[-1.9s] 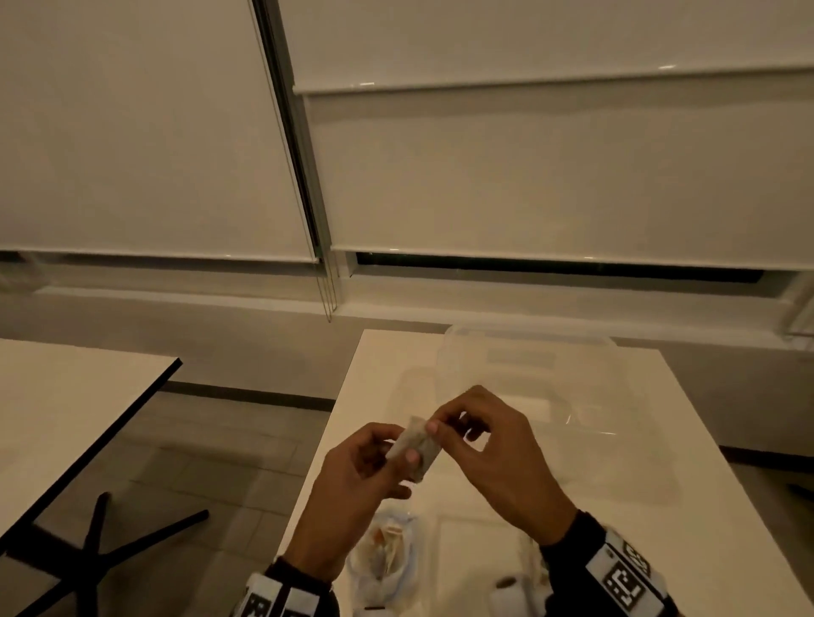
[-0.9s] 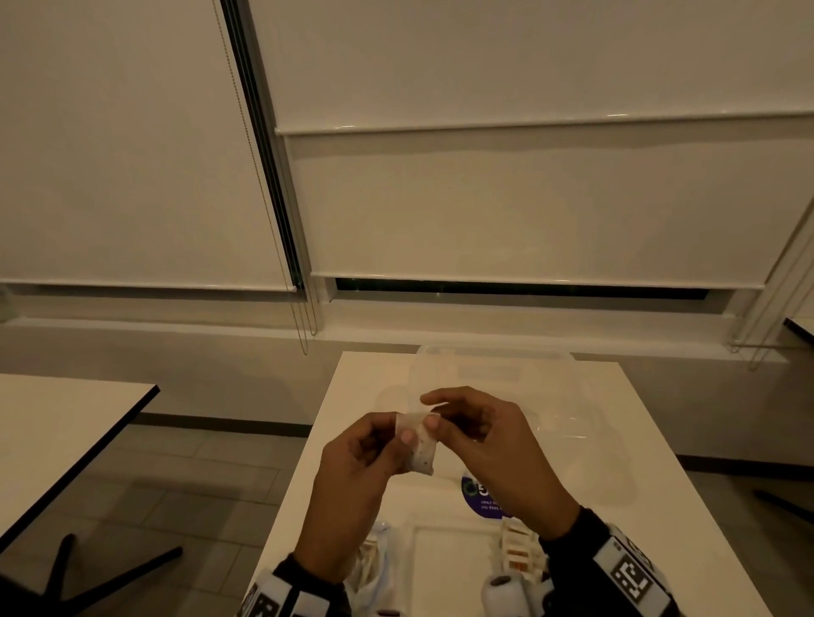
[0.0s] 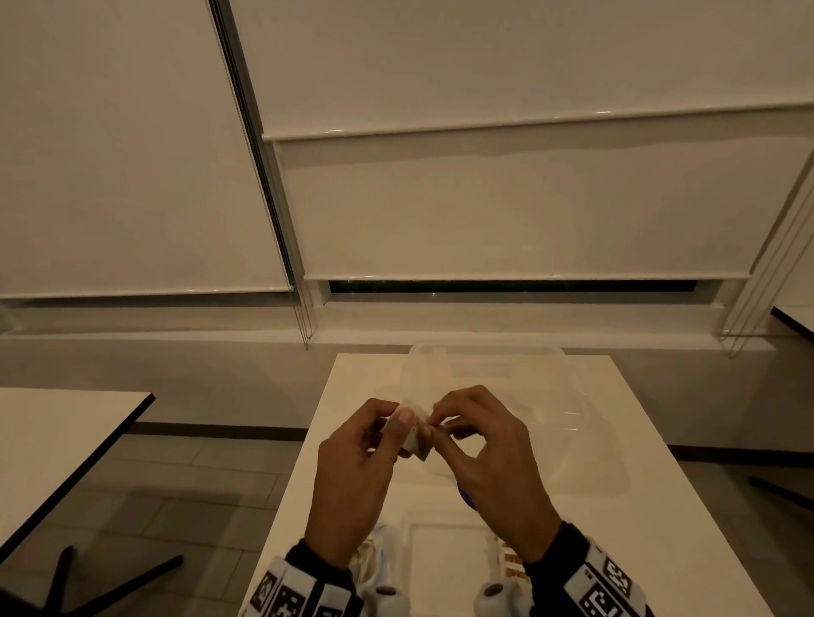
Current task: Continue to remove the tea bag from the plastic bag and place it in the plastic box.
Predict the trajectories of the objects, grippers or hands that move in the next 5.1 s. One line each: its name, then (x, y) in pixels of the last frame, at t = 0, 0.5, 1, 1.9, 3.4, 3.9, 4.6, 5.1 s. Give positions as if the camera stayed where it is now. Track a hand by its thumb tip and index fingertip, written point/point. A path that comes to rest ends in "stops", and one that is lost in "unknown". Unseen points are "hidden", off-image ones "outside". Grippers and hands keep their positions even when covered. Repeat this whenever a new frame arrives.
white tea bag: (416, 434) (417, 436) (464, 428) (511, 573) (520, 599) hidden hidden hidden
left hand: (404, 417)/(415, 420) (410, 413)/(419, 415) (469, 434)/(469, 430) (506, 568)/(505, 569) (380, 511)/(384, 507) (377, 558)/(376, 558) (372, 545)/(367, 550) (345, 508)/(347, 512)
right hand: (425, 427)/(427, 423) (430, 427)/(431, 433) (484, 427)/(480, 432) (519, 559)/(518, 560) (485, 557)/(473, 545) (393, 559)/(372, 541) (390, 560)/(379, 541) (363, 516)/(356, 508)

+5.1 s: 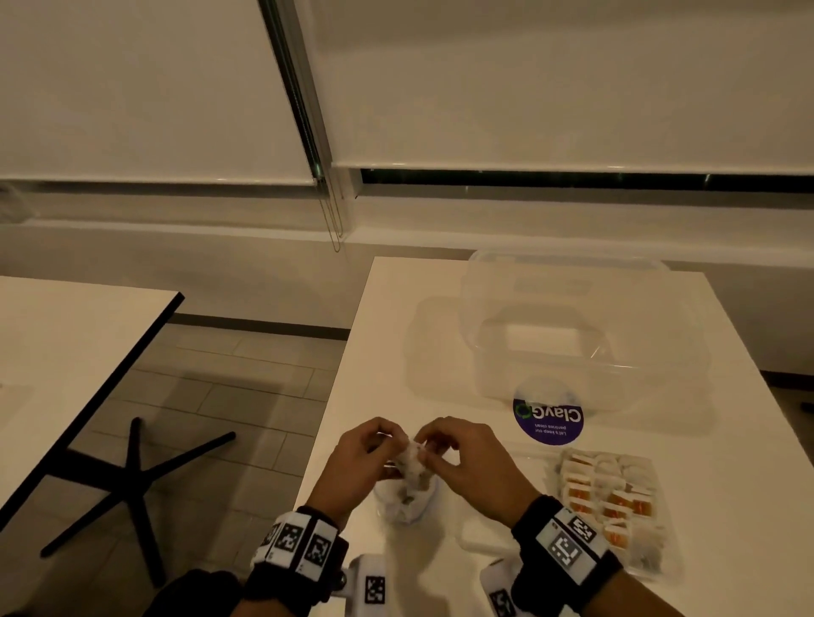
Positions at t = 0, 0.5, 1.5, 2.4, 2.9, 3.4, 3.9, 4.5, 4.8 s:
tea bag with orange tag: (412, 463) (451, 433) (554, 431) (582, 446) (538, 435) (542, 417) (538, 410) (544, 409) (555, 408)
left hand: (400, 441)/(404, 447) (423, 417)/(435, 409) (513, 425)/(536, 415) (560, 427)/(530, 391) (514, 401)/(523, 400) (512, 397)/(504, 369) (513, 390)/(518, 376) (524, 384)/(530, 369) (539, 384)/(537, 372)
right hand: (422, 454)/(414, 444) (464, 423)/(464, 421) (584, 414)/(574, 417) (591, 422)/(613, 424) (577, 427)/(594, 405) (569, 428)/(578, 401) (549, 419)/(567, 423) (569, 410)/(572, 420) (581, 400)/(582, 411)

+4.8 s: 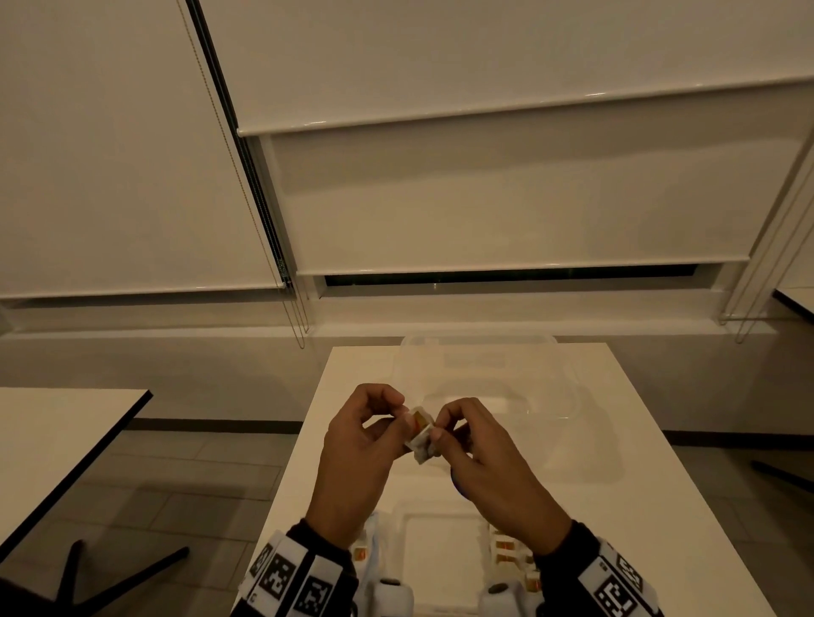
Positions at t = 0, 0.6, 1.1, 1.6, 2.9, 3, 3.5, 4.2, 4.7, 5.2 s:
tea bag with orange tag: (421, 435) (461, 438) (470, 498) (476, 517) stops
tea bag with orange tag: hidden hidden hidden hidden hidden hidden hidden (339, 481) (362, 463) (352, 447)
left hand: (406, 417)/(402, 407) (452, 419)/(454, 422) (478, 485)/(469, 479) (453, 527)/(456, 525) (445, 486)/(442, 492) (394, 486)/(393, 493) (364, 540)/(368, 531) (336, 475)/(329, 473) (343, 466)/(346, 454) (346, 449)/(347, 441)
right hand: (436, 426)/(437, 434) (475, 435)/(467, 438) (477, 486)/(473, 481) (480, 506)/(479, 505) (468, 504)/(476, 479) (469, 498)/(472, 472) (378, 520)/(374, 500) (346, 483)/(339, 465) (371, 443)/(356, 431) (359, 455)/(364, 438)

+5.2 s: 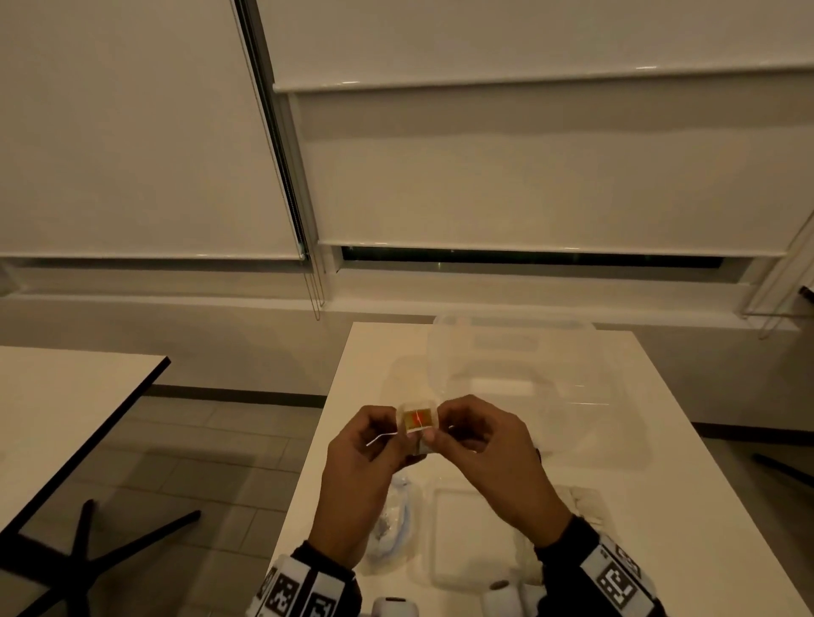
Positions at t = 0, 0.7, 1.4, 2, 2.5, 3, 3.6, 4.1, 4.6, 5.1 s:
tea bag with orange tag: (418, 425) (427, 420) (430, 411) (449, 412) (481, 421) (493, 426) (509, 423) (509, 488) (510, 514) (510, 509)
left hand: (414, 427)/(410, 418) (423, 415)/(425, 417) (432, 393)/(429, 398) (451, 394)/(452, 396) (476, 403)/(473, 403) (501, 413)/(485, 388) (509, 427)/(504, 427) (497, 496)/(498, 491) (496, 523)/(498, 515) (503, 522)/(493, 514)
right hand: (427, 433)/(430, 416) (446, 417)/(448, 412) (447, 407)/(445, 410) (461, 405)/(470, 411) (519, 398)/(503, 414) (505, 413)/(496, 402) (518, 412)/(515, 410) (518, 471)/(509, 465) (520, 496)/(516, 487) (513, 494)/(513, 481)

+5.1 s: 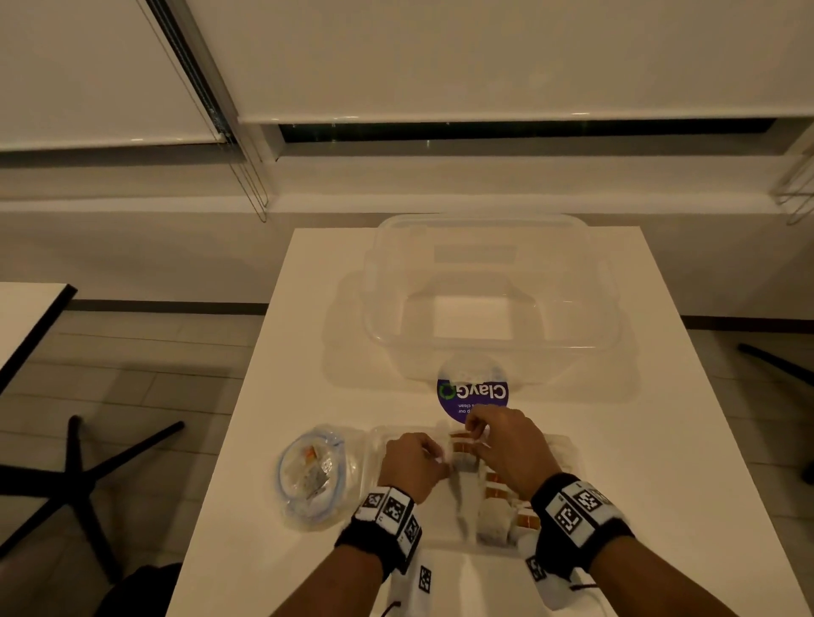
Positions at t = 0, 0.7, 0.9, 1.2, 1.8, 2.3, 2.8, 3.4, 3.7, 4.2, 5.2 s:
tea bag with orange tag: hidden hidden hidden hidden (275, 435) (246, 446) (287, 469) (300, 454) (319, 433) (336, 407) (289, 482)
left hand: (454, 471)/(444, 462) (310, 472)/(317, 447) (304, 466)/(312, 446) (310, 458)/(309, 453) (265, 441)/(263, 437) (225, 449)/(261, 436) (235, 481)/(226, 464) (285, 475)/(319, 455) (266, 479)/(289, 489) (291, 487)/(313, 496) (286, 421)/(270, 407)
right hand: (466, 445)/(466, 430) (318, 490)/(301, 455) (324, 484)/(315, 455) (322, 473)/(323, 449) (283, 447)/(285, 429) (287, 433)/(263, 435) (295, 440)/(287, 443) (299, 433)/(293, 417) (324, 410)/(327, 394) (347, 385)/(353, 369) (287, 474)/(312, 406)

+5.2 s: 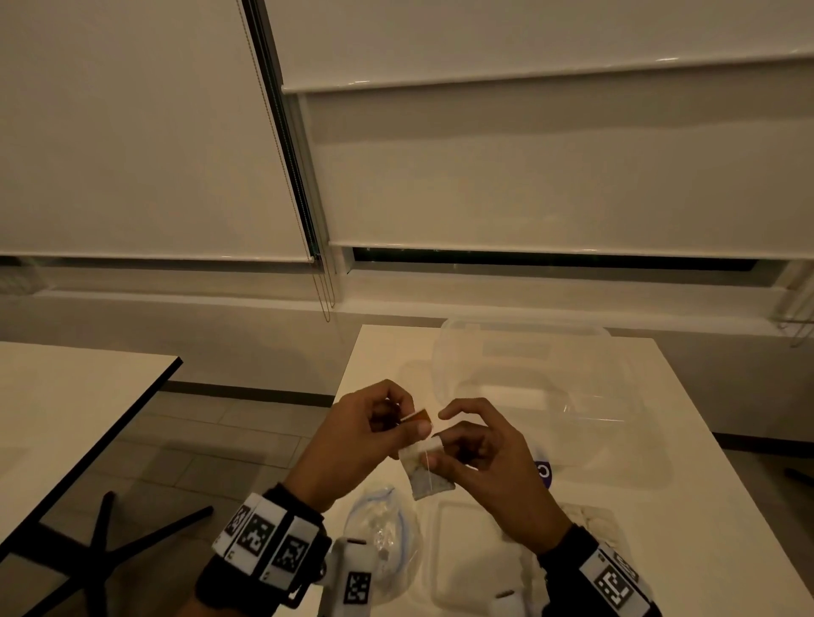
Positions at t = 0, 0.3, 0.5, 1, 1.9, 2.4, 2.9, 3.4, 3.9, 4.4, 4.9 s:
tea bag with orange tag: (426, 467) (424, 460) (420, 464) (425, 453) (435, 460) (417, 446) (432, 429) (429, 434) (464, 430) (500, 423) (509, 483)
left hand: (426, 425)/(412, 419) (415, 414)/(422, 435) (413, 411)/(419, 436) (418, 410)/(418, 428) (435, 433)/(431, 426) (403, 417)/(412, 418) (409, 416)/(416, 418) (416, 414)/(420, 416) (448, 411)/(454, 413) (483, 399)/(488, 404) (504, 475)/(501, 478)
right hand: (429, 458)/(442, 418) (429, 453)/(431, 420) (424, 456)/(421, 426) (432, 442)/(429, 435) (427, 442)/(440, 424) (430, 444)/(433, 422) (442, 429)/(446, 413) (441, 427)/(440, 424) (473, 424)/(479, 429) (511, 415)/(515, 424) (516, 471)/(520, 467)

